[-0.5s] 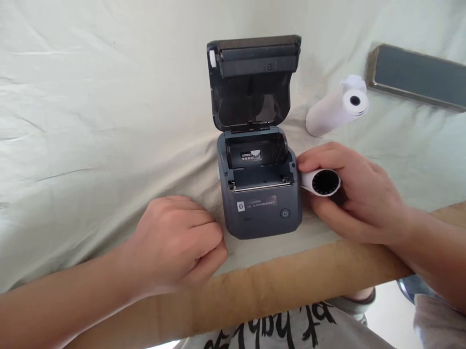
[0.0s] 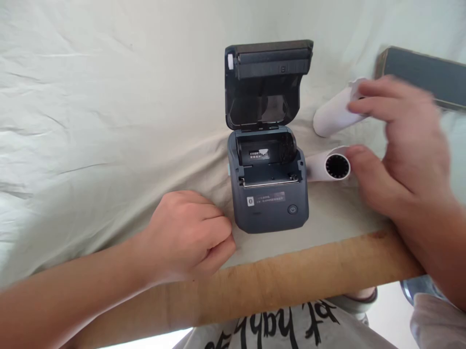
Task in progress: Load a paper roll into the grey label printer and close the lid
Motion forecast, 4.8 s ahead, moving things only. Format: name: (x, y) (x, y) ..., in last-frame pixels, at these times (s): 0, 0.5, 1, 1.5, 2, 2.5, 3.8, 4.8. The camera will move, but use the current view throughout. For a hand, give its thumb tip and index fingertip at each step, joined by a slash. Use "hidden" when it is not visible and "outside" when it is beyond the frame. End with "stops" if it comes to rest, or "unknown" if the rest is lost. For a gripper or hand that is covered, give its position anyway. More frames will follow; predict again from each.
thicker paper roll with narrow core: (339, 111) (344, 117) (347, 122) (348, 126) (351, 121) (351, 126) hidden (273, 155)
left hand: (219, 220)/(200, 251) (218, 223)/(199, 248) (217, 221)/(198, 249) (219, 220)/(199, 251) (219, 219)/(202, 250) (222, 220)/(202, 250) (236, 220)/(239, 156) (237, 221)/(247, 159)

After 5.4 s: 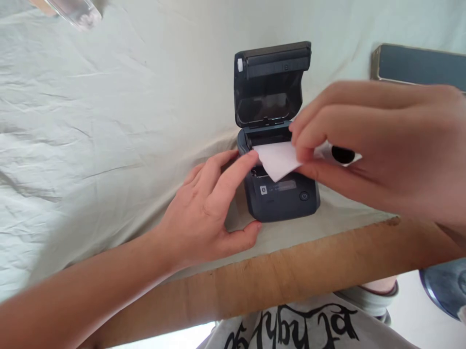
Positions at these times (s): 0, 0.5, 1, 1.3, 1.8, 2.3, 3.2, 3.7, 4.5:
left hand: (249, 213)/(259, 158) (248, 216)/(270, 200) (250, 220)/(270, 202) (250, 215)/(267, 169) (249, 211)/(267, 170) (242, 207)/(255, 141) (247, 210)/(247, 141) (247, 212)/(254, 153) (253, 218)/(251, 154)
right hand: (293, 147)/(309, 162) (318, 112)/(298, 80) (344, 170)/(300, 163) (335, 184)/(280, 166) (323, 177)/(292, 183) (314, 190)/(345, 209) (313, 193)/(345, 208) (311, 196)/(339, 205) (308, 181)/(312, 164)

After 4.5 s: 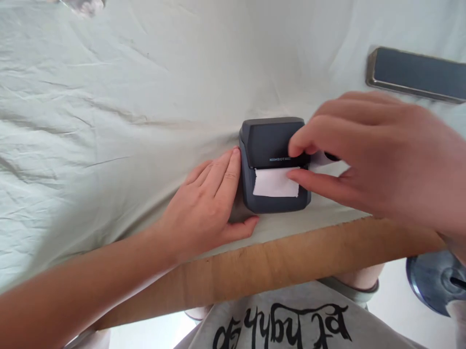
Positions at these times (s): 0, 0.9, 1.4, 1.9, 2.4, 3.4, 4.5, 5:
thin paper roll with wide black core: (325, 157) (325, 157) (325, 157) (325, 157) (325, 157) (350, 143) (292, 147) (285, 138)
thicker paper roll with narrow core: hidden (276, 153) (274, 153) (311, 133) (358, 107) stops
left hand: (250, 209)/(251, 147) (212, 144)/(204, 169) (231, 187)/(198, 209) (234, 186)/(202, 207) (240, 193)/(205, 205) (236, 192)/(205, 207) (258, 210)/(261, 179) (262, 212)/(259, 152)

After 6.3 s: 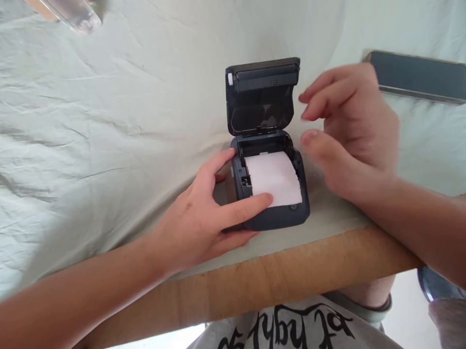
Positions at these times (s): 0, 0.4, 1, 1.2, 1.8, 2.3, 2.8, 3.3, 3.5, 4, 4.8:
thin paper roll with wide black core: (270, 169) (268, 174) hidden hidden hidden hidden hidden hidden (265, 170) (265, 166) (360, 153)
left hand: (245, 221)/(265, 199) (243, 223)/(261, 209) (256, 223)/(245, 154) (254, 222)/(243, 154) (251, 222)/(240, 159) (247, 220)/(252, 153) (251, 226)/(250, 160) (244, 222)/(241, 163) stops

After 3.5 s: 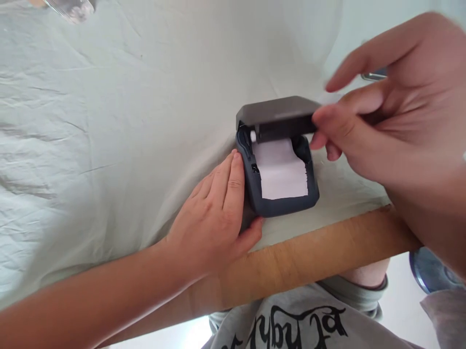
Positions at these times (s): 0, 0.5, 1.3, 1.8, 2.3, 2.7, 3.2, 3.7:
thin paper roll with wide black core: (276, 155) (272, 155) (378, 128) (332, 123) (318, 124) stops
thicker paper roll with narrow core: (358, 100) (358, 100) (358, 100) (358, 100) (358, 100) (348, 107) (379, 88) (393, 71)
right hand: (297, 113)/(303, 108) (273, 144)/(274, 142) (361, 130)/(315, 150) (312, 142)/(307, 120) unknown

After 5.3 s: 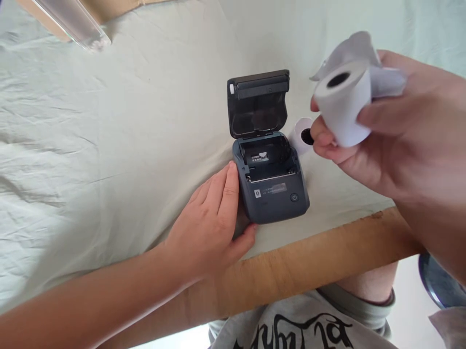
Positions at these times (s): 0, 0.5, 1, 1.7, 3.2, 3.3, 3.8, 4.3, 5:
thicker paper roll with narrow core: hidden (266, 155) (270, 148) (264, 165) hidden hidden hidden hidden hidden
left hand: (245, 216)/(244, 159) (246, 216)/(242, 159) (246, 217)/(243, 159) (243, 215)/(276, 179) (238, 213)/(270, 198) (238, 214)/(271, 198) (239, 211)/(257, 180) (240, 213)/(244, 158) (252, 213)/(249, 162)
right hand: (302, 120)/(311, 100) (286, 155)/(277, 154) (279, 147)/(271, 149) (276, 193)/(279, 194) (272, 182)/(256, 167) (271, 184)/(256, 167) (271, 182)/(263, 177) (287, 181)/(275, 146) (285, 185)/(272, 143)

